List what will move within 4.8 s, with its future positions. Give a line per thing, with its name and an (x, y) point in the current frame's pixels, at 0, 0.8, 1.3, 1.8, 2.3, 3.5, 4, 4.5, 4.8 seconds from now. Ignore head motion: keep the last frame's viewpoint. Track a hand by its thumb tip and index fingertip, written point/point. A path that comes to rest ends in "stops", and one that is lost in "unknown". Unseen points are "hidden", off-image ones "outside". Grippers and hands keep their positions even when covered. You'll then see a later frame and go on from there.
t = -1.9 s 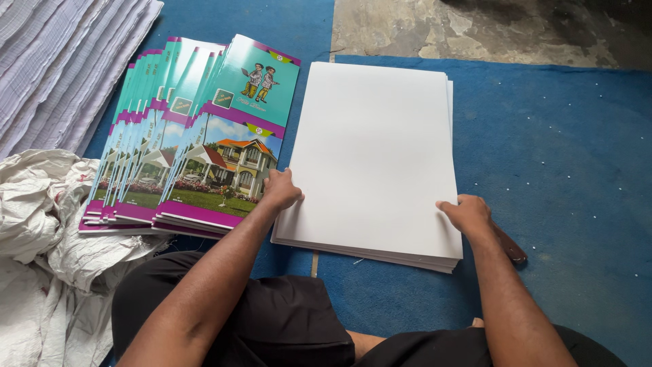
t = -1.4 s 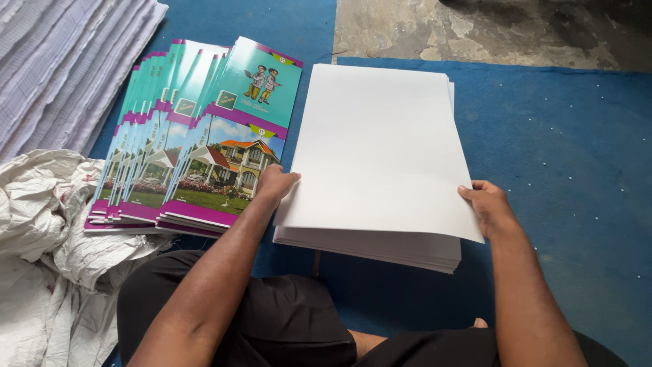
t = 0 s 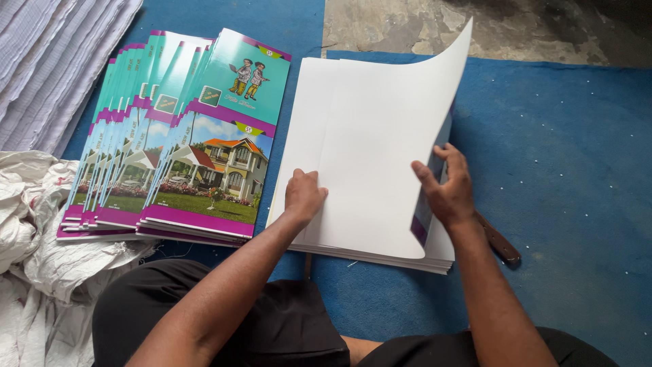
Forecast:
printed notebook cover sheet: (382, 158) (375, 127) (369, 125) (369, 134) (368, 136) (368, 140) (363, 138) stops
left hand: (324, 190)/(315, 179) (340, 164)/(341, 171) (338, 163)/(335, 171) (333, 179)/(309, 164) (319, 178)/(311, 165) (331, 181)/(335, 178) (344, 197)/(355, 155) (340, 192)/(353, 161) (341, 186)/(352, 161)
right hand: (414, 165)/(436, 152) (347, 186)/(346, 164) (365, 152)/(385, 121) (360, 161)/(381, 131) (356, 164)/(378, 133) (355, 166)/(376, 136) (364, 156)/(378, 127) (357, 161)/(373, 138) (358, 162)/(388, 134)

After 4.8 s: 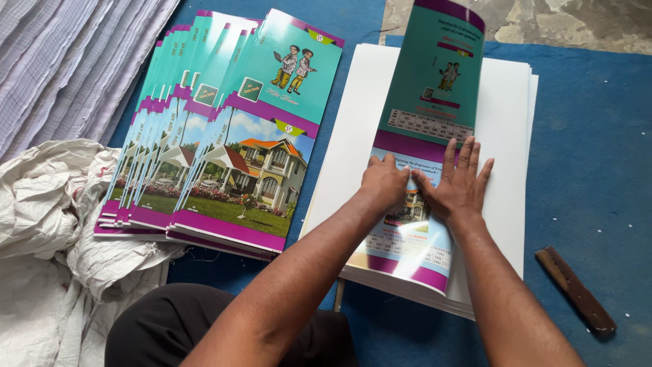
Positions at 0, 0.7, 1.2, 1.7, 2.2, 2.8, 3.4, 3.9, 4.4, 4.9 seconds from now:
dark brown wooden folding tool: (576, 292) (576, 292) (576, 292) (575, 285) (523, 217) (477, 202) (478, 143) (478, 114) (483, 82) (481, 64)
left hand: (392, 199)/(406, 168) (399, 210)/(404, 170) (409, 219)/(402, 169) (409, 217)/(402, 166) (409, 218)/(402, 167) (411, 220)/(402, 166) (407, 222)/(401, 171) (406, 222)/(400, 169) (404, 219)/(398, 167) (401, 217)/(396, 166)
right hand: (414, 171)/(455, 138) (441, 161)/(459, 143) (529, 216)/(538, 204) (548, 274)/(559, 256) (503, 206)/(491, 189) (467, 202)/(451, 181) (467, 149)/(454, 132) (470, 123)/(464, 102) (475, 90)/(476, 70) (474, 73)/(482, 53)

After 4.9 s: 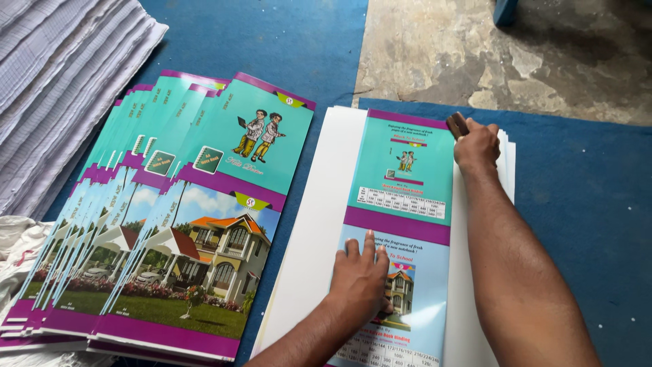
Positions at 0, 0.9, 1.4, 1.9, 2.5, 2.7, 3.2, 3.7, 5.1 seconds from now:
printed notebook cover sheet: (397, 226) (400, 235) (403, 231) (401, 222) (401, 225) (399, 222) (398, 229) (401, 241) (349, 225)
dark brown wooden folding tool: (470, 141) (463, 196) (460, 245) (452, 296) outside outside outside (571, 365) outside
left hand: (387, 311)/(380, 247) (392, 314)/(383, 248) (399, 306)/(391, 238) (398, 296)/(385, 231) (398, 294)/(385, 231) (395, 287)/(382, 233) (407, 295)/(404, 273) (445, 341)/(418, 272) (319, 262)/(307, 219)
right hand: (462, 139)/(469, 119) (455, 193)/(447, 176) (454, 245)/(441, 224) (453, 294)/(434, 271) outside/(428, 348) outside outside/(442, 365) (570, 363)/(571, 358) (512, 351)/(533, 341)

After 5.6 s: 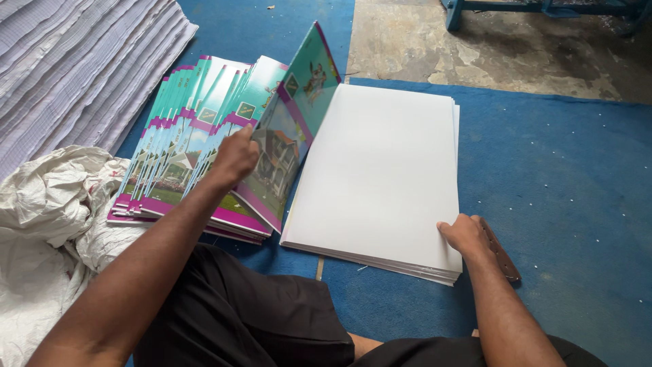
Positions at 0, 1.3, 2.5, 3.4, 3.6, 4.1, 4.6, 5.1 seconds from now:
printed notebook cover sheet: (290, 122) (257, 131) (259, 121) stops
printed notebook cover sheet: (381, 175) (381, 175) (387, 165) (398, 164) (391, 167) (395, 161) (397, 140) (386, 138)
left hand: (250, 142)/(248, 128) (217, 165)/(217, 146) (309, 191)/(304, 181) (337, 197)/(333, 189) (339, 198)/(333, 194) (339, 198)/(331, 194) (342, 181)/(347, 179) (353, 167)/(350, 176)
right hand: (439, 224)/(455, 225) (423, 221)/(456, 219) (455, 205)/(464, 195) (432, 163)/(462, 148) (427, 164)/(448, 145) (401, 174)/(408, 146) (367, 180)/(373, 157) (362, 174)/(365, 155)

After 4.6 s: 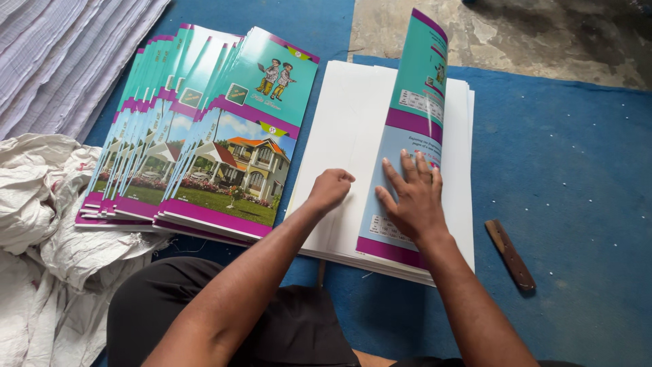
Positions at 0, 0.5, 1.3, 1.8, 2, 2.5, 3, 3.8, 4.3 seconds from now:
printed notebook cover sheet: (410, 138) (397, 136) (395, 142) (395, 144) (395, 145) (395, 145) (395, 146) (390, 151) (386, 154)
left hand: (348, 184)/(353, 180) (361, 169)/(356, 179) (360, 185)/(341, 165) (353, 184)/(341, 167) (353, 184)/(341, 167) (353, 186)/(341, 168) (352, 186)/(343, 168) (371, 203)/(373, 171) (371, 190)/(382, 163)
right hand: (378, 189)/(386, 161) (371, 181)/(376, 158) (379, 176)/(401, 143) (377, 177)/(401, 145) (377, 178)/(400, 146) (377, 178)/(401, 147) (378, 179)/(401, 147) (387, 170)/(401, 143) (383, 177)/(401, 147)

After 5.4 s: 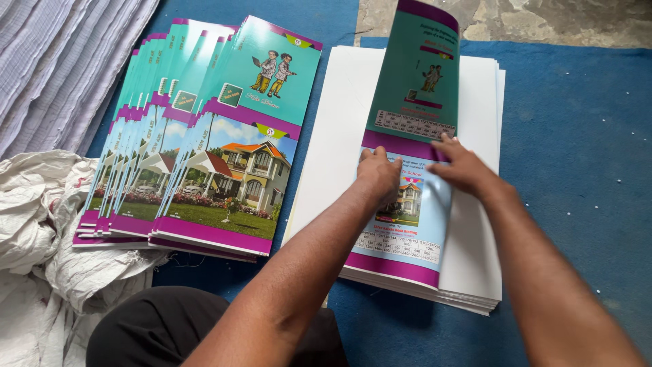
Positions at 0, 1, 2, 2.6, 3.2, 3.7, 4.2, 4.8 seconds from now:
dark brown wooden folding tool: hidden (549, 237) (460, 158) (454, 116) (451, 87) (458, 67) (463, 68) (461, 89)
left hand: (387, 194)/(398, 157) (383, 195)/(399, 160) (400, 175)/(408, 155) (390, 192)/(404, 156) (380, 208)/(400, 154) (383, 209)/(398, 153) (386, 203)/(396, 153) (388, 183)/(399, 151)
right hand: (427, 166)/(433, 141) (533, 232)/(540, 218) (455, 168)/(442, 150) (453, 132)/(442, 115) (453, 100)/(449, 81) (459, 79)/(463, 61) (467, 78)/(470, 59) (460, 103)/(458, 84)

